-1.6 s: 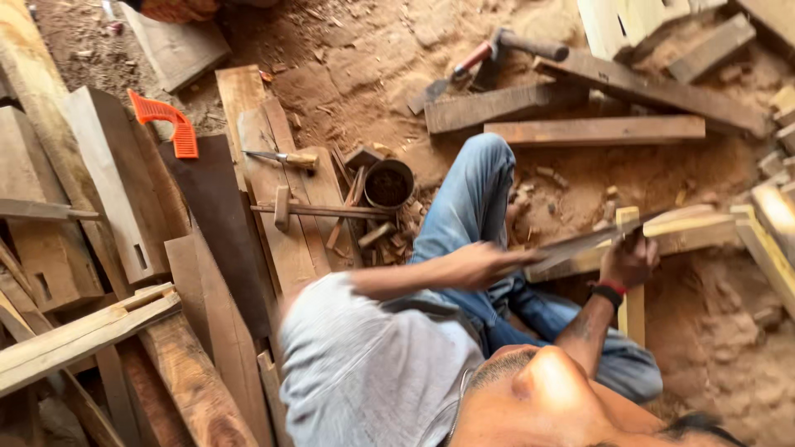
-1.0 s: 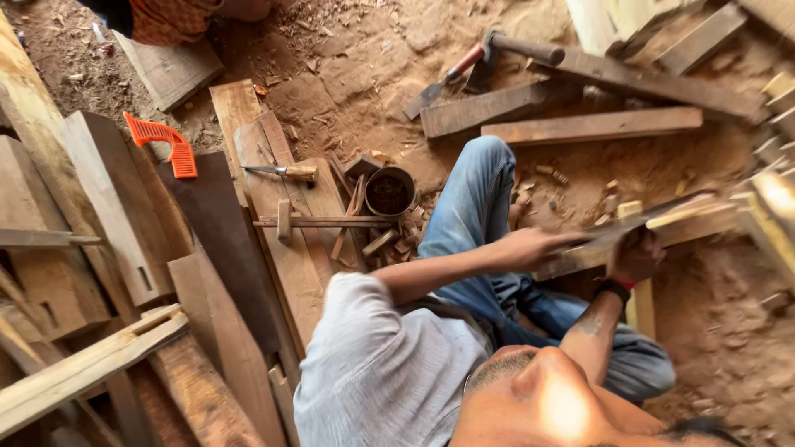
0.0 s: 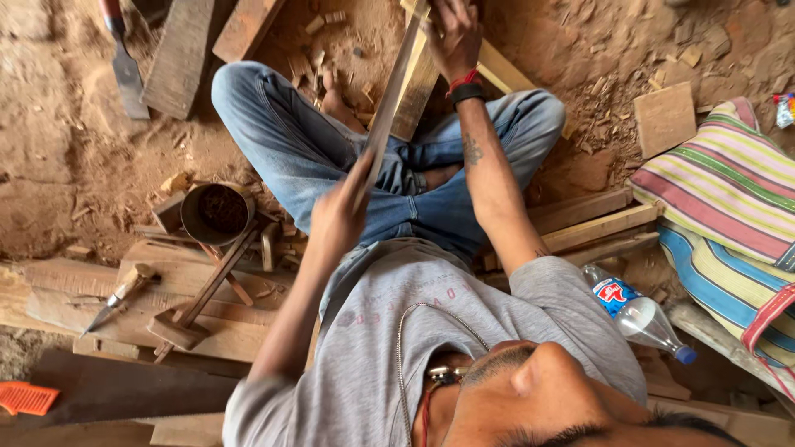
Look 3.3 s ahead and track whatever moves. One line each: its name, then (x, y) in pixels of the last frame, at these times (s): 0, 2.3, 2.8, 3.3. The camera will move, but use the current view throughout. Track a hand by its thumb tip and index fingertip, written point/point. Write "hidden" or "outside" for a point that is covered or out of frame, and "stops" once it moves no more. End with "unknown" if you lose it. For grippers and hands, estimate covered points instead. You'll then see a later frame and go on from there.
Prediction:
hand saw with pale wooden handle: (390, 99) hidden hidden (376, 150)
left hand: (373, 186)/(370, 144) (418, 43)/outside (376, 158)/(377, 112) (349, 235)/(353, 199)

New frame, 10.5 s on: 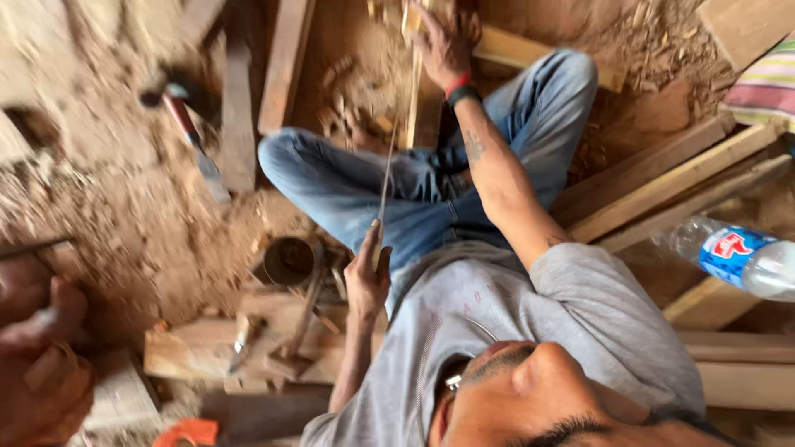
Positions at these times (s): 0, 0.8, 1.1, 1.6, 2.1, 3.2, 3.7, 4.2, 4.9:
hand saw with pale wooden handle: (393, 149) (375, 98) (383, 86) (375, 89) (367, 92) hidden hidden (392, 108) (411, 63)
short yellowish wooden strip: (512, 48) (507, 38) (514, 21) outside outside (503, 49) (501, 56) stops
left hand: (387, 250)/(370, 221) (387, 183)/(362, 162) (386, 170)/(361, 149) (379, 170)/(356, 148) (374, 171)/(350, 148) (369, 182)/(345, 160) (375, 188)/(351, 163) (393, 180)/(377, 153) (413, 150)/(399, 115)
right hand: (402, 24)/outside (521, 6)/(563, 21) outside unknown

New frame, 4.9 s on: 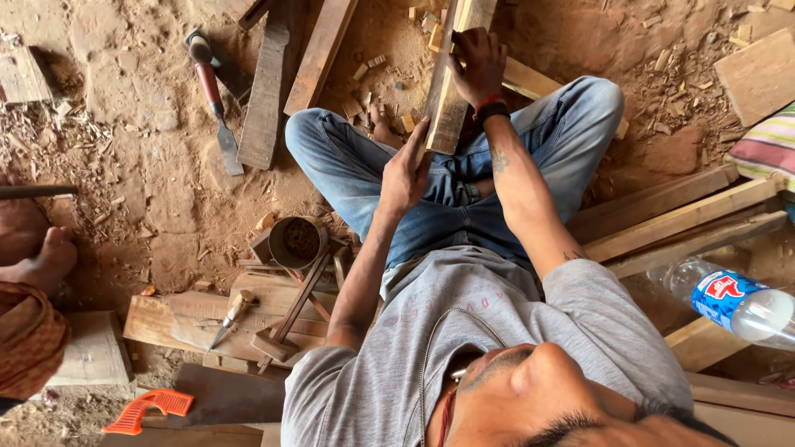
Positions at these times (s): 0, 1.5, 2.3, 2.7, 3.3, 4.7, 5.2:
hand saw with pale wooden handle: (439, 72) (448, 67) (446, 83) (453, 77) (456, 67) (434, 60) (439, 64)
left hand: (429, 154)/(422, 118) (439, 160)/(435, 118) (440, 164)/(432, 129) (445, 170)/(444, 131) (448, 165)/(445, 125) (429, 150)/(416, 121) (431, 151)/(420, 122)
right hand: (441, 45)/(450, 28) (457, 44)/(459, 28) (455, 50)/(458, 29) (462, 51)/(461, 32) (466, 47)/(461, 29) (447, 52)/(457, 19) (447, 50)/(455, 16)

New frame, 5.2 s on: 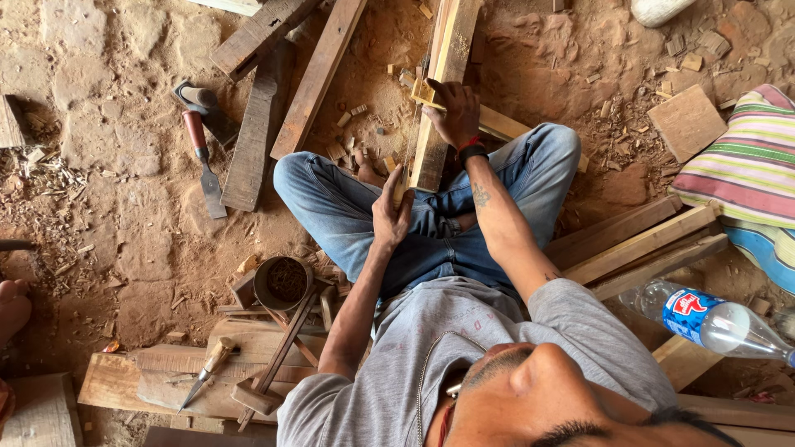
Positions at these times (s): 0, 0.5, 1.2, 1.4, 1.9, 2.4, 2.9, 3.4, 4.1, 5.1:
hand saw with pale wooden handle: (414, 114) (412, 114) (412, 110) (411, 107) (413, 111) (419, 113) (418, 108) (425, 110) (434, 101) (285, 76)
left hand: (410, 191)/(399, 165) (409, 190)/(397, 164) (410, 189)/(398, 162) (410, 188)/(399, 162) (411, 192)/(399, 164) (413, 185)/(407, 155) (411, 182)/(405, 153) (416, 190)/(409, 161) (421, 192)/(417, 159) (303, 87)/(293, 64)
right hand: (420, 103)/(426, 73) (415, 95)/(441, 67) (422, 87)/(440, 73) (424, 86)/(440, 75) (424, 91)/(438, 68) (419, 90)/(430, 69) (424, 89)/(429, 74) (435, 88)/(438, 70) (445, 91)/(441, 75) (423, 84)/(432, 66)

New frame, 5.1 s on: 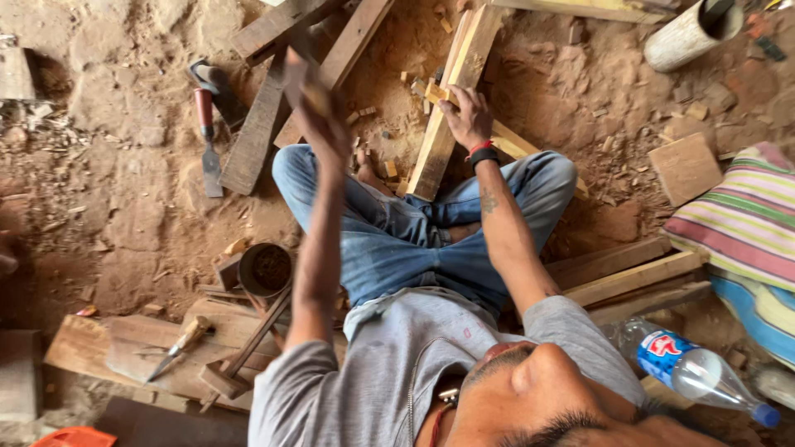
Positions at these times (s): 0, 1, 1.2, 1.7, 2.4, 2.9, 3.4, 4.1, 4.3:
hand saw with pale wooden handle: (302, 68) (420, 122) (427, 122) (428, 117) (430, 106) (435, 96) stops
left hand: (317, 81)/(311, 58) (405, 185)/(403, 158) (407, 190)/(406, 164) (411, 180)/(411, 150) (417, 169)/(413, 137) (422, 164)/(417, 128) (425, 169)/(419, 133) stops

